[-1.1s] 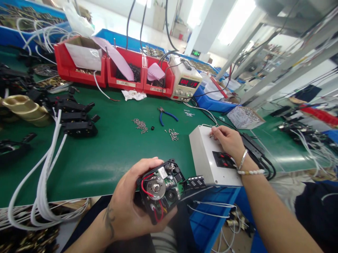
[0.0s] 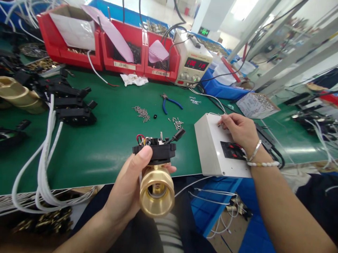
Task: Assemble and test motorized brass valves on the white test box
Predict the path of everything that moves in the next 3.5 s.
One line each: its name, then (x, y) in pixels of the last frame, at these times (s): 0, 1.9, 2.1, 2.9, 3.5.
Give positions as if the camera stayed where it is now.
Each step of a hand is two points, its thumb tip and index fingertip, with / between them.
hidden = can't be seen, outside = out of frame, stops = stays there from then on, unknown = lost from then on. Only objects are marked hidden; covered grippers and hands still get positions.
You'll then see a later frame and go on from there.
brass valve with black motor housing: (156, 172) hidden hidden (162, 175) (165, 178)

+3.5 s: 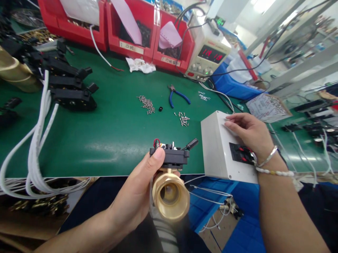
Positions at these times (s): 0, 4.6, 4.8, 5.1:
brass valve with black motor housing: (170, 179) (166, 144) (169, 152) (172, 164)
left hand: (163, 143)/(172, 162) (154, 117)/(165, 134) (160, 119)/(171, 138) (165, 129)/(173, 146)
right hand: (224, 123)/(226, 120) (231, 111)/(235, 114) (228, 121)/(230, 119) (225, 119)/(229, 118)

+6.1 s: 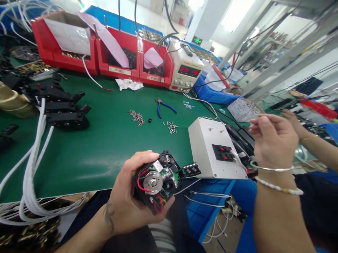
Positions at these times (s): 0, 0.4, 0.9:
brass valve with black motor housing: (157, 184) (162, 189) (166, 198)
left hand: (170, 189)/(159, 153) (171, 195)/(165, 157) (172, 209)/(174, 171)
right hand: (257, 119)/(257, 117) (252, 171)/(244, 177) (258, 178)/(249, 173)

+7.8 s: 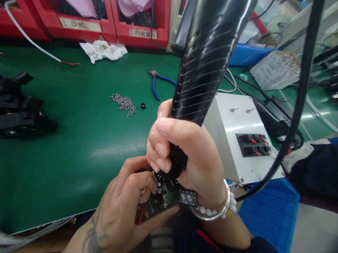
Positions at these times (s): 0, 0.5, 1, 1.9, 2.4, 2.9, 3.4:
brass valve with black motor housing: (158, 195) (160, 194) (160, 195) (151, 180) (159, 186) (164, 182) (164, 185)
black electric screwdriver: (198, 81) (212, 86) (216, 91) hidden hidden (288, 86) (252, 89)
left hand: (169, 196)/(155, 187) (169, 196)/(157, 185) (169, 196)/(156, 187) (167, 180)/(144, 170) (166, 166)/(149, 163) (173, 184)/(163, 179) (174, 186)/(164, 180)

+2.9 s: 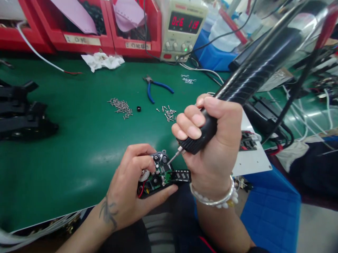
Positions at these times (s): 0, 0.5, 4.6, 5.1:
brass valve with black motor housing: (157, 176) (157, 178) (169, 174) (169, 174)
black electric screwdriver: (240, 84) (215, 87) hidden hidden
left hand: (167, 178)/(155, 171) (167, 179)/(156, 172) (174, 174)/(167, 169) (174, 173)/(167, 166)
right hand: (218, 76)/(203, 110) (171, 108)/(186, 121) unknown

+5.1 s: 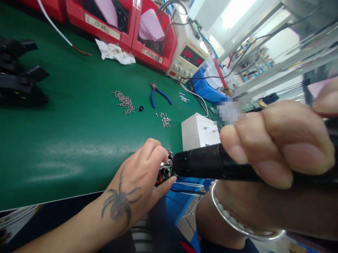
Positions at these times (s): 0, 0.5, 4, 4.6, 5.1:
brass valve with black motor housing: (165, 171) (163, 171) hidden (142, 156) (150, 179)

